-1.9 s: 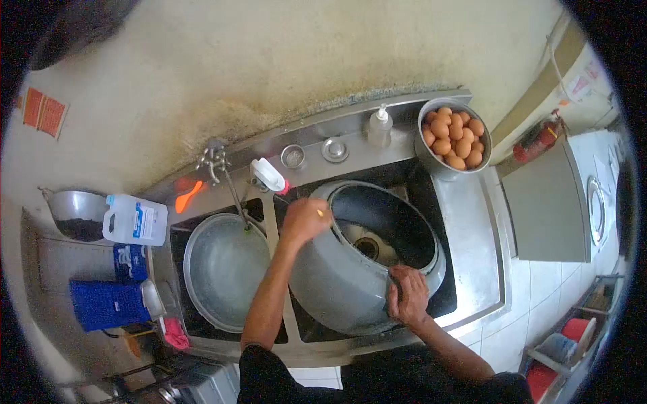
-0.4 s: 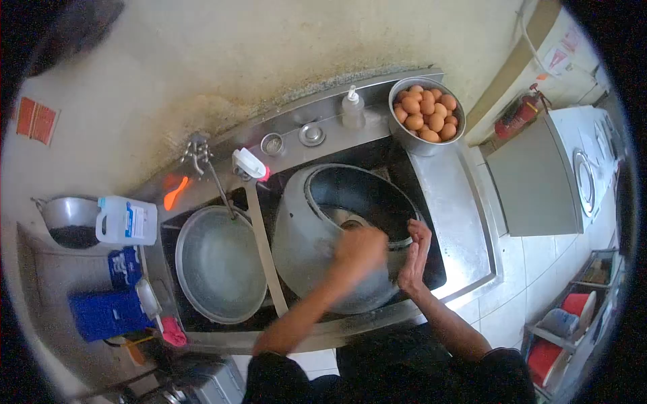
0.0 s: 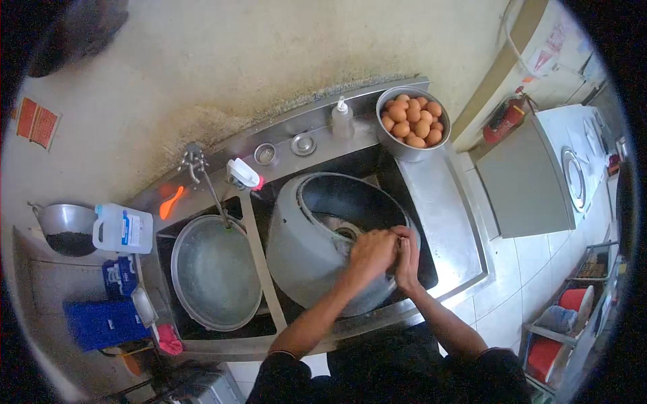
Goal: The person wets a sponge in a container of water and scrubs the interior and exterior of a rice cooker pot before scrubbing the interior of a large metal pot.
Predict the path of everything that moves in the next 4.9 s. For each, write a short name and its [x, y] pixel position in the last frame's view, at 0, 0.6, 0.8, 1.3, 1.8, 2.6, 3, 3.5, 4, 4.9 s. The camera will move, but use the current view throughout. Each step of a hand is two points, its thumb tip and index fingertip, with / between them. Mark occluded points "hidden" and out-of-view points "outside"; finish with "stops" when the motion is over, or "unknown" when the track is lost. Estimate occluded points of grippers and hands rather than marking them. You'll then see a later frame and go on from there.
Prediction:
large gray rice cooker pot: [339, 242] [321, 255] [315, 253] [308, 245] [310, 246] [318, 249] [319, 248] [314, 250] [319, 244] [347, 237]
yellow sponge: hidden hidden hidden [367, 252] [374, 234] [339, 223] [332, 221] [344, 239] [383, 255] [400, 244]
steel wool scourer: hidden [337, 248] [356, 252] [355, 242] [336, 239] [303, 232] [295, 242] [310, 253] [345, 247] hidden
left hand: [393, 245]/[387, 240] [317, 226]/[322, 217] [281, 245]/[281, 235] [290, 248]/[283, 232] [294, 249]/[284, 232] [296, 251]/[288, 234] [296, 249]/[287, 232] [291, 249]/[281, 236] [290, 249]/[282, 237] [295, 250]/[290, 234]
right hand: [401, 241]/[396, 231] [340, 253]/[343, 247] [359, 245]/[365, 244] [351, 236]/[353, 233] [337, 233]/[342, 231] [320, 231]/[302, 204] [316, 235]/[296, 210] [323, 242]/[314, 216] [344, 232]/[354, 207] [366, 240]/[361, 217]

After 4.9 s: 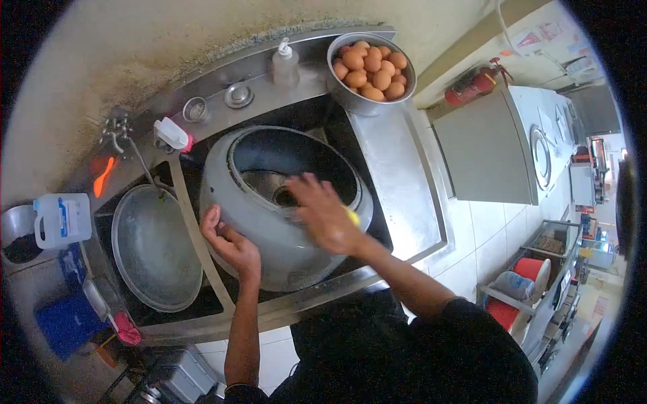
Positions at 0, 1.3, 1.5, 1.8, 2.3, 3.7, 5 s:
large gray rice cooker pot: [285, 208] [284, 216] [278, 218] [289, 223] [270, 236] [297, 225] [271, 211]
yellow sponge: [350, 216] [293, 206] [376, 223] [300, 211] [358, 260] [364, 212] hidden
steel wool scourer: hidden [228, 217] [333, 220] [232, 224] [354, 228] hidden [317, 252]
left hand: [224, 227]/[215, 209] [224, 227]/[214, 210] [222, 228]/[213, 210] [224, 228]/[214, 211] [229, 235]/[208, 221] [230, 257]/[226, 249] [295, 264]/[284, 257]
right hand: [307, 211]/[301, 182] [244, 208]/[237, 173] [315, 212]/[312, 181] [242, 219]/[238, 179] [364, 222]/[359, 206] [311, 209]/[310, 206] [323, 249]/[327, 243]

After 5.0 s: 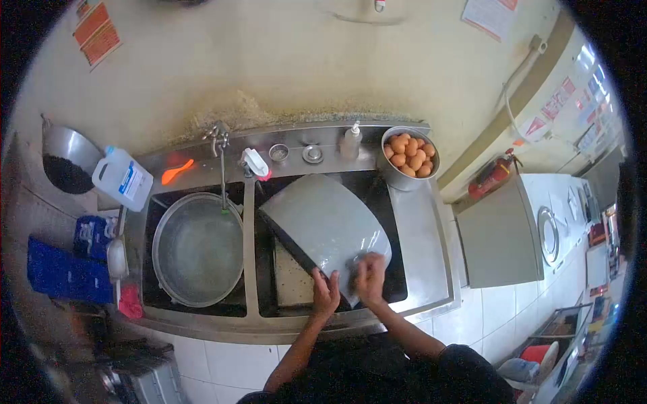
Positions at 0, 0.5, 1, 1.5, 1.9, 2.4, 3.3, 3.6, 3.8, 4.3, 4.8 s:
large gray rice cooker pot: [329, 230] [323, 224] [321, 227] [324, 226] [327, 225] [323, 226] [305, 248] [295, 256] [296, 254] [278, 278] [298, 259]
yellow sponge: hidden [370, 242] [369, 207] [365, 237] [357, 244] [364, 224] [334, 237] [331, 249] [328, 257] [279, 262] [291, 259]
steel wool scourer: [355, 265] [337, 243] [334, 204] [324, 237] hidden hidden hidden hidden hidden hidden hidden
left hand: [335, 273]/[326, 269] [320, 260]/[311, 255] [314, 265]/[302, 257] [321, 272]/[302, 263] [329, 277]/[318, 261] [327, 281]/[312, 270] [302, 299]/[292, 297] [295, 292]/[271, 285] [291, 282]/[268, 275] [265, 276]/[247, 268] [286, 236]/[251, 235]
right hand: [360, 263]/[364, 260] [336, 234]/[342, 215] [329, 206]/[330, 181] [334, 235]/[332, 213] [334, 240]/[336, 215] [338, 209]/[345, 191] [310, 211]/[321, 209] [308, 215]/[316, 207] [293, 268]/[285, 251] [257, 245]/[253, 228] [351, 214]/[350, 205]

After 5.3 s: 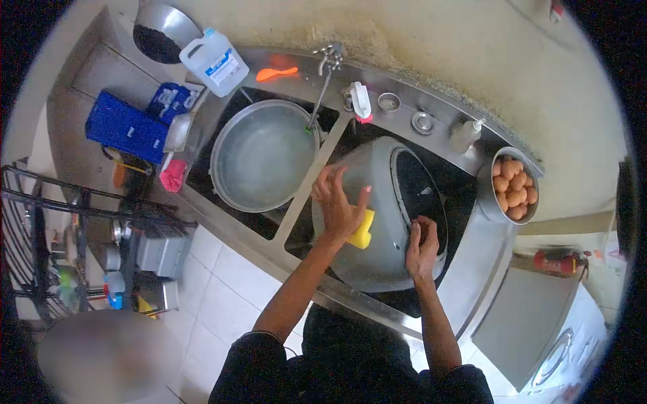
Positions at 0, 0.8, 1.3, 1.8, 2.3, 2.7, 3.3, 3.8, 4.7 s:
large gray rice cooker pot: [377, 215] [400, 219] [379, 214] [375, 215] [368, 214] [364, 217] [363, 223] [362, 221] [362, 217]
yellow sponge: [360, 229] [385, 261] [360, 218] [361, 236] [361, 253] [360, 234] [325, 228] [344, 263] [356, 246]
left hand: [364, 187]/[343, 168] [380, 219]/[374, 228] [355, 175]/[347, 184] [338, 160]/[329, 169] [372, 223]/[368, 229] [359, 191]/[356, 197] [308, 201]/[310, 211] [323, 231]/[324, 243] [396, 244]/[389, 245]
right hand: [418, 225]/[419, 220] [415, 230]/[419, 222] [411, 230]/[412, 225] [412, 227]/[412, 224] [410, 228]/[410, 226] stops

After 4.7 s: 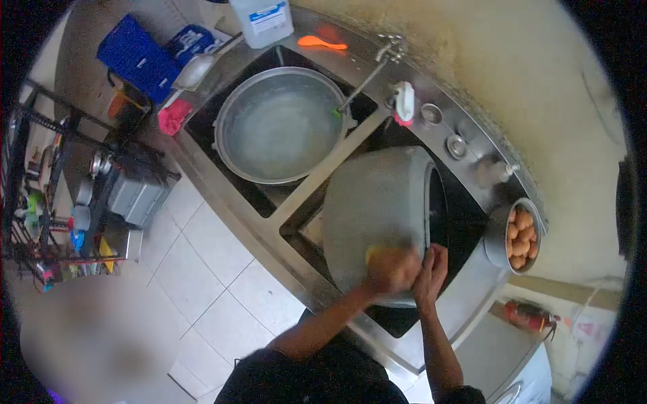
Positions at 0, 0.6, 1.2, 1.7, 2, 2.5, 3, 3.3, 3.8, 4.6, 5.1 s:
large gray rice cooker pot: [384, 224] [387, 228] [401, 224] [412, 232] [405, 238] [387, 238] [375, 216] [388, 214] [388, 211] [392, 223] [395, 231]
yellow sponge: [374, 256] [372, 185] [414, 202] [417, 221] [402, 203] [370, 251] [364, 246] [415, 292] [430, 278] [397, 222] [375, 188]
left hand: [418, 264]/[411, 264] [415, 162]/[408, 161] [445, 211]/[450, 194] [446, 230]/[452, 218] [446, 192]/[442, 189] [372, 208]/[362, 214] [362, 195]/[359, 200] [255, 133]/[265, 137] [377, 207]/[400, 213] unknown
right hand: [432, 250]/[428, 249] [438, 251]/[438, 245] [440, 252]/[444, 247] [444, 254]/[450, 249] [444, 259]/[450, 253] [438, 255]/[441, 250] [362, 265]/[373, 244] [407, 287]/[434, 295] [423, 282]/[441, 285] unknown

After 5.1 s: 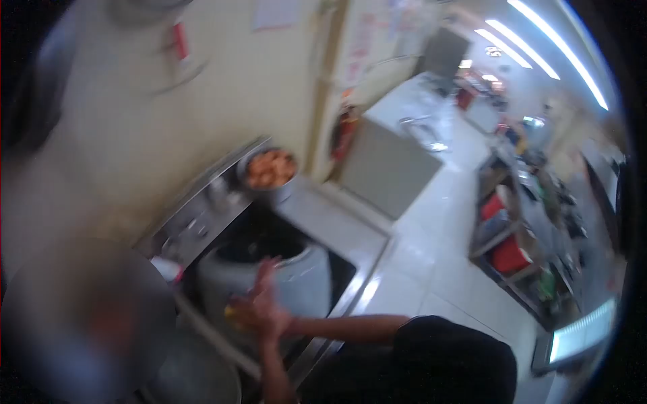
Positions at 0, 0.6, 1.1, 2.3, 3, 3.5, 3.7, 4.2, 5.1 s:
large gray rice cooker pot: [265, 293] [267, 292] [260, 293] [238, 317] [225, 330] [231, 312] [232, 308] [240, 305] [260, 287]
yellow sponge: [233, 312] [334, 266] [329, 276] [251, 338] outside outside outside [167, 387] [224, 298]
steel wool scourer: hidden hidden hidden [256, 347] [254, 327] [269, 309] [262, 304] [264, 305] hidden
left hand: [272, 288]/[266, 266] [217, 346]/[214, 340] [234, 327]/[218, 325] [205, 368]/[199, 363] unknown
right hand: [253, 306]/[245, 289] [328, 269]/[334, 263] [323, 283]/[332, 267] [256, 347]/[243, 330] [245, 315]/[234, 298] [259, 295]/[256, 282] [259, 296]/[254, 285] [261, 293]/[255, 286] [304, 252]/[301, 252]

